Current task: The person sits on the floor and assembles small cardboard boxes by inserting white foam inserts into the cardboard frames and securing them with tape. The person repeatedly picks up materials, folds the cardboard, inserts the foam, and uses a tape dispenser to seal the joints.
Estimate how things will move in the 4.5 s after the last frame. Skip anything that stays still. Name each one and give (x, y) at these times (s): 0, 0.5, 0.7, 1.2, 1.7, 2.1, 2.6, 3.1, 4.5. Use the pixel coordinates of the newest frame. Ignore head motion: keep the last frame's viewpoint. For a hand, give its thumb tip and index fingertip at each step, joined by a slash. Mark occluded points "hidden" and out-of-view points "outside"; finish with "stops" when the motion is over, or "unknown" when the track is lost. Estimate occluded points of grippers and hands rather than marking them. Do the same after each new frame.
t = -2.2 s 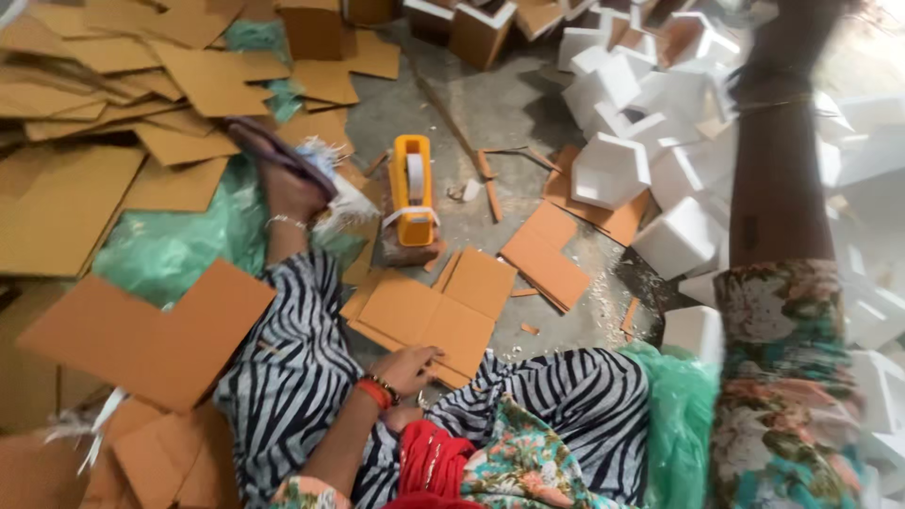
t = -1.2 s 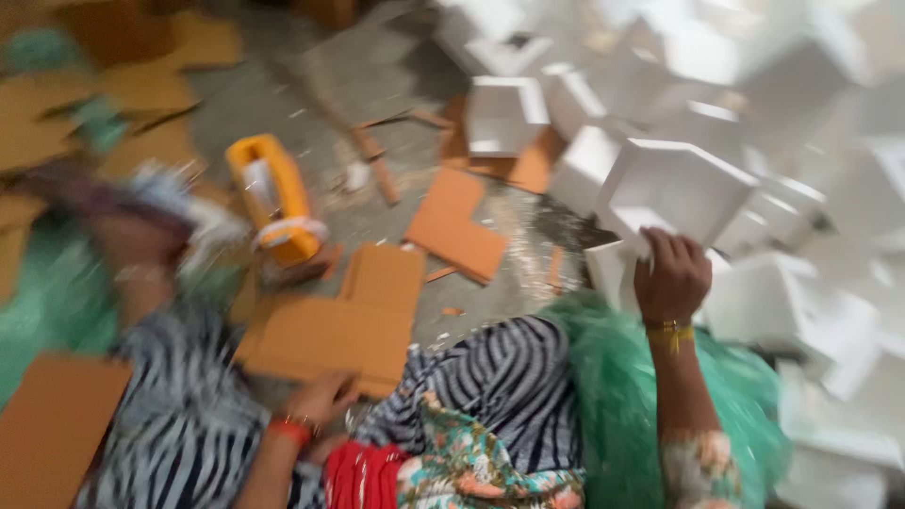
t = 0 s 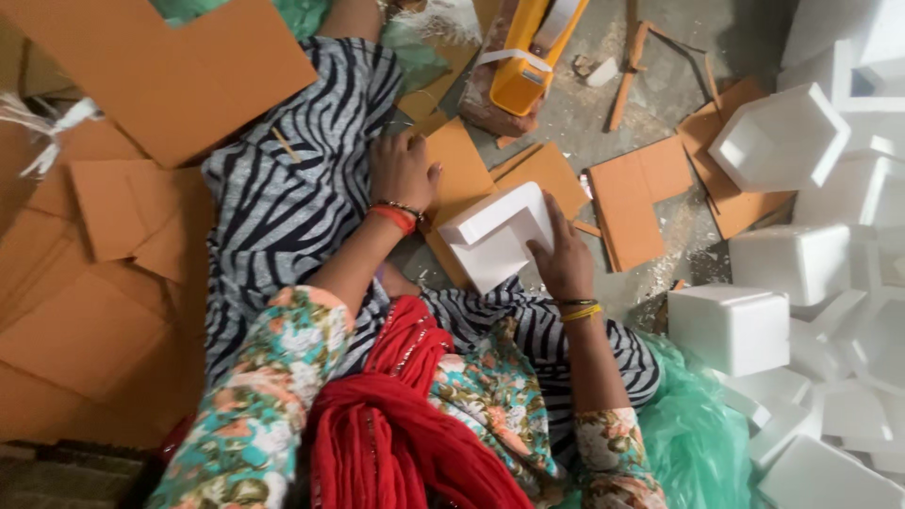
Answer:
white foam corner insert: (498, 236) (517, 239) (517, 244) (491, 225) (453, 253) (518, 211) (520, 203) (507, 200) (483, 148)
orange L-shaped cardboard piece: (633, 198) (633, 198) (640, 192) (694, 179) (497, 202) (493, 237) (504, 234) (493, 248) (457, 197)
tan L-shaped cardboard piece: (464, 173) (464, 173) (464, 173) (464, 173) (464, 173) (464, 173) (464, 173) (464, 173) (486, 135)
left hand: (439, 168)/(421, 147) (490, 226)/(496, 173) (486, 228)/(499, 179) (466, 209)/(477, 153) (452, 199)/(456, 173) (483, 192)/(492, 163) (491, 192)/(482, 159) (475, 206)/(481, 157) (480, 148)/(480, 130)
right hand: (529, 244)/(549, 192) (617, 212)/(642, 178) (614, 231)/(639, 197) (624, 216)/(658, 185) (497, 256)/(490, 221) (463, 273)/(473, 231) (467, 271)/(477, 230) (497, 257)/(501, 253) (504, 184)/(494, 198)

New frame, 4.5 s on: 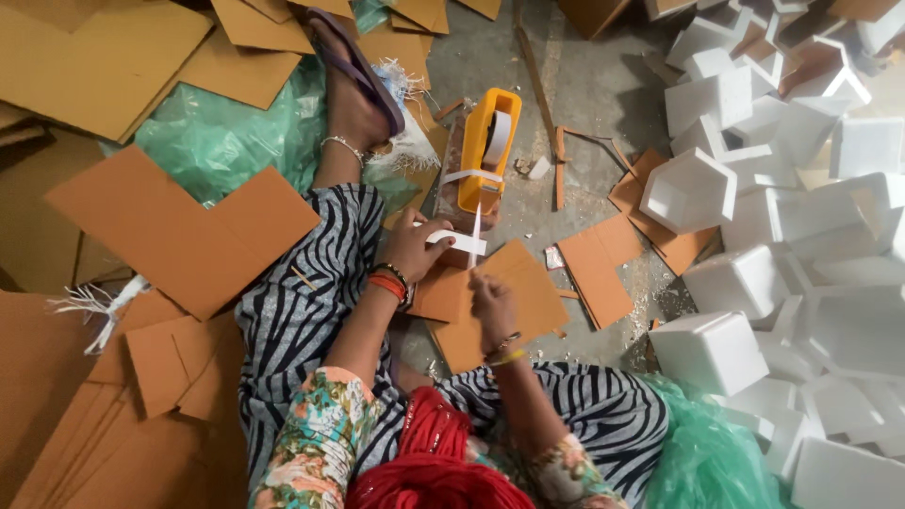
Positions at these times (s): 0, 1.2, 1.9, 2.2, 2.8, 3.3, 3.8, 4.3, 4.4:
white foam corner insert: (455, 242) (472, 265) (468, 253) (475, 246) (477, 254) (498, 305) (467, 249) stops
orange L-shaped cardboard piece: (441, 287) (444, 296) (453, 296) (458, 290) (456, 296) (472, 321) (467, 278) (449, 290) (451, 289)
tan L-shaped cardboard piece: (455, 230) (469, 239) hidden hidden (485, 242) (470, 267) (440, 245) hidden hidden
left hand: (452, 241)/(450, 227) (450, 277)/(460, 257) (459, 264)/(466, 240) (463, 254)/(472, 232) (461, 261)/(475, 241) (484, 298)/(501, 291) (436, 246)/(429, 217) (457, 257)/(463, 231) (461, 259)/(463, 231)
right hand: (478, 268)/(472, 281) (513, 272)/(504, 258) (494, 183)/(492, 186) (496, 256)/(491, 276) (498, 206)/(485, 210) (506, 275)/(499, 272) (489, 268)/(501, 244) (496, 167)/(494, 179) (499, 167)/(500, 183)

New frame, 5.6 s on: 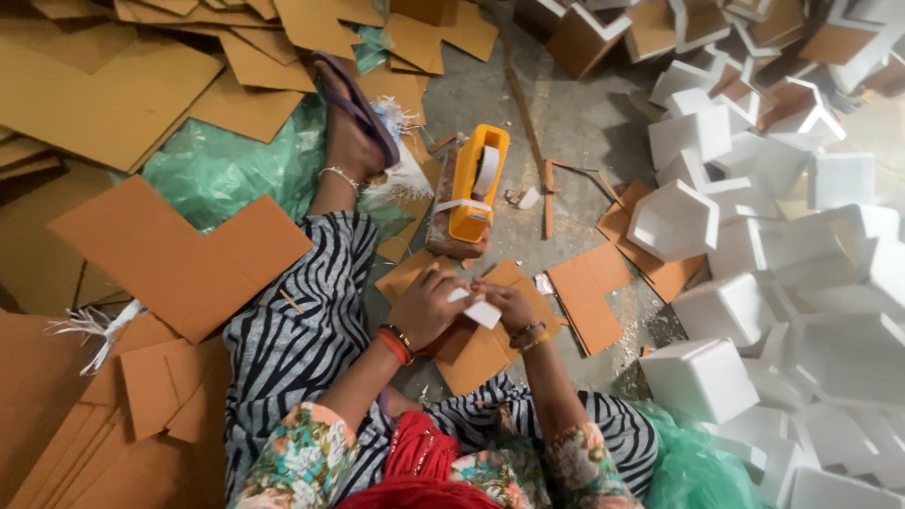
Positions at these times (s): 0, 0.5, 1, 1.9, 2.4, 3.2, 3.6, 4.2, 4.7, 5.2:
white foam corner insert: (477, 308) (467, 303) (450, 283) (454, 278) (471, 299) (688, 225) hidden hidden hidden hidden
orange L-shaped cardboard piece: (452, 336) (446, 312) (436, 294) hidden hidden hidden hidden hidden hidden hidden
tan L-shaped cardboard piece: hidden (494, 292) (482, 285) (483, 319) (498, 337) (681, 217) hidden hidden hidden hidden
white foam corner insert: (699, 379) (699, 379) (699, 379) (699, 379) (699, 379) (699, 379) (699, 379) (685, 338) (656, 292) (668, 281)
left hand: (459, 304)/(478, 294) (445, 288)/(424, 251) (452, 283)/(431, 244) (481, 306)/(458, 270) (484, 364)/(483, 304) (459, 363)/(465, 332) (459, 359)/(466, 342) (450, 360)/(456, 347) (433, 317)/(423, 288) (444, 329)/(429, 275)
right hand: (482, 291)/(474, 280) (528, 300)/(521, 277) (486, 201)/(484, 205) (489, 236)/(494, 246) (538, 281)/(507, 279) (757, 204)/(769, 185) (779, 280)/(776, 272) (684, 373)/(679, 337) (695, 310)/(690, 304) (681, 306)/(706, 306)

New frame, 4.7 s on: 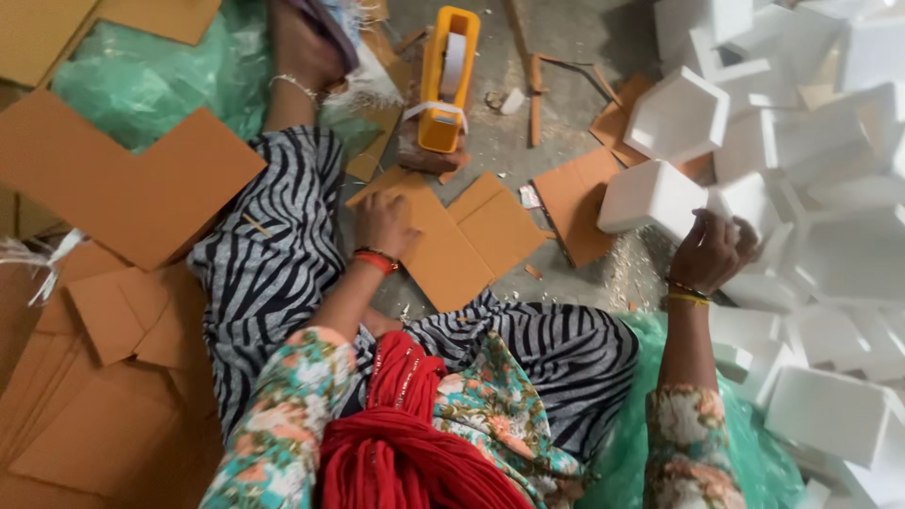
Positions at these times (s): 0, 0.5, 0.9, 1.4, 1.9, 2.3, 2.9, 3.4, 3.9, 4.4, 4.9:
white foam corner insert: (652, 199) (670, 189) (477, 262) (465, 263) (450, 254) (416, 272) (451, 218) (455, 220) (433, 254) (445, 231) (413, 174)
orange L-shaped cardboard piece: (574, 201) (574, 201) (574, 201) (574, 201) (589, 188) (466, 229) (447, 273) (446, 258) (423, 285) (438, 267) (406, 227)
tan L-shaped cardboard piece: (450, 247) (450, 247) (450, 247) (450, 247) (450, 247) (450, 247) (450, 247) (450, 247) (464, 217) (451, 220) (419, 167)
left hand: (415, 235)/(403, 205) (429, 247)/(410, 191) (423, 241)/(410, 190) (441, 254)/(437, 209) (421, 240)/(420, 193) (437, 229)/(438, 195) (444, 214)/(442, 186) (428, 237)/(427, 187) (405, 264)/(414, 210) (421, 245)/(429, 188) (413, 174)/(410, 155)
right hand: (696, 219)/(691, 212) (683, 217)/(710, 215) (513, 262)/(528, 244) (526, 227)/(526, 203) (558, 236)/(588, 192) (499, 268)/(468, 239) (471, 311)/(441, 283) (442, 288)/(421, 272) (534, 229)/(530, 217) (482, 238)/(481, 247) (484, 118)/(477, 123)

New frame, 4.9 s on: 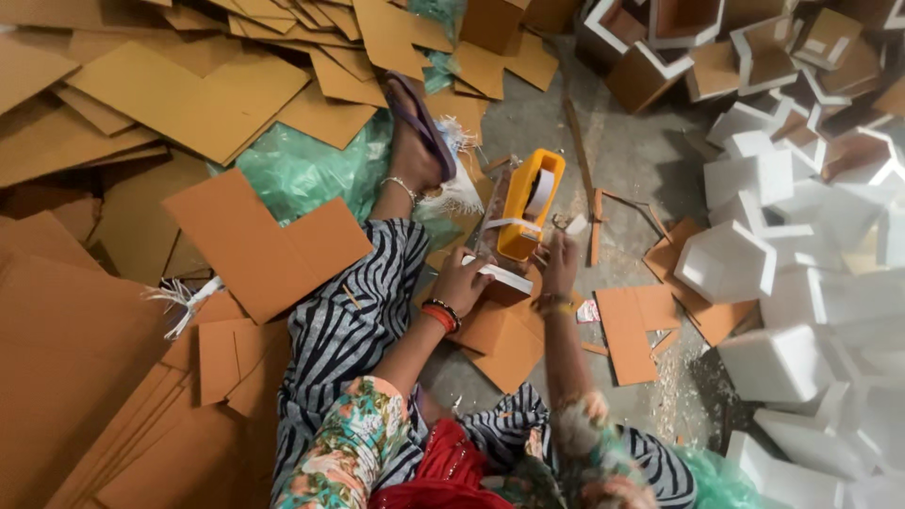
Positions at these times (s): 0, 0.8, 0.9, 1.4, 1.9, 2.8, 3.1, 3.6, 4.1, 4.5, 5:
white foam corner insert: (498, 274) (503, 268) (508, 270) (518, 329) (518, 298) (484, 297) (503, 275) (507, 277) (509, 279) (507, 274) (508, 267)
orange L-shaped cardboard piece: (482, 320) (495, 311) (495, 311) (508, 350) (520, 336) (501, 323) (487, 316) (488, 317) (486, 320) (488, 317) (496, 308)
tan L-shaped cardboard piece: (503, 269) (510, 260) (512, 268) (521, 304) (524, 287) (457, 301) hidden hidden hidden hidden hidden
left hand: (491, 273)/(490, 256) (479, 277)/(499, 254) (480, 277)/(499, 254) (498, 325)/(525, 317) (494, 301)/(504, 273) (461, 273)/(454, 254) (502, 284)/(507, 261) (497, 284)/(508, 267) (496, 286)/(507, 267) (497, 279)/(509, 264) (500, 277)/(508, 258)
right hand: (556, 232)/(549, 235) (528, 267)/(526, 254) (536, 237)/(530, 254) (539, 314)/(533, 304) (552, 324)/(545, 302) (510, 293)/(517, 268) (536, 259)/(540, 246) (549, 253)/(541, 265) (545, 268)/(536, 272) (535, 271)/(527, 271) (530, 281)/(524, 265)

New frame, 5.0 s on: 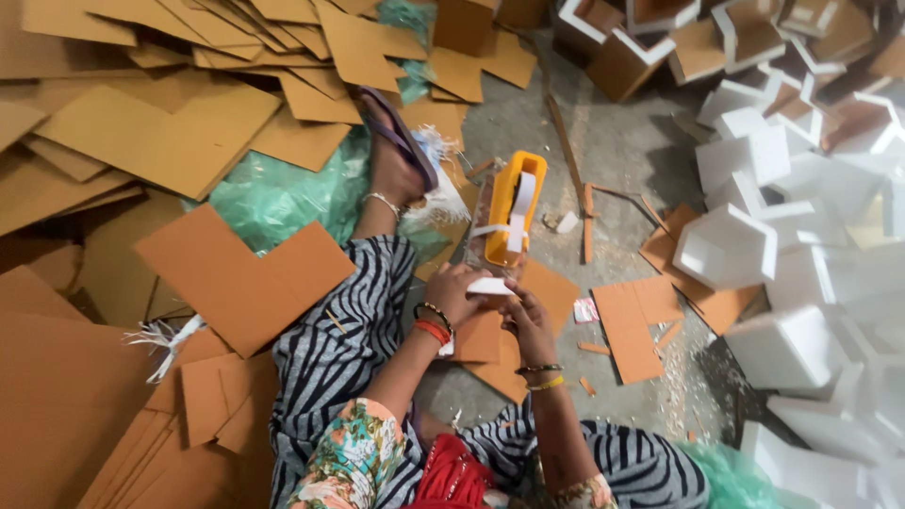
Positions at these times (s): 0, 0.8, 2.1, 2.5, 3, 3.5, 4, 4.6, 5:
white foam corner insert: (489, 287) (488, 285) (486, 292) (488, 292) (487, 291) (485, 291) (484, 289) (486, 301) (498, 304)
orange L-shaped cardboard piece: (478, 331) (471, 329) (474, 337) (474, 339) (473, 337) (472, 337) (470, 335) (471, 351) (481, 350)
left hand: (482, 298)/(488, 278) (478, 294)/(487, 275) (476, 304)/(488, 280) (478, 303)/(488, 280) (477, 302)/(488, 278) (476, 302)/(487, 277) (474, 301)/(486, 276) (480, 313)/(481, 292) (494, 315)/(500, 293)
right hand: (512, 299)/(506, 284) (512, 294)/(507, 295) (526, 295)/(526, 296) (526, 293)/(523, 298) (527, 291)/(516, 297) (526, 292)/(516, 295) (527, 291)/(516, 298) (534, 312)/(536, 320) (534, 225)/(550, 191)

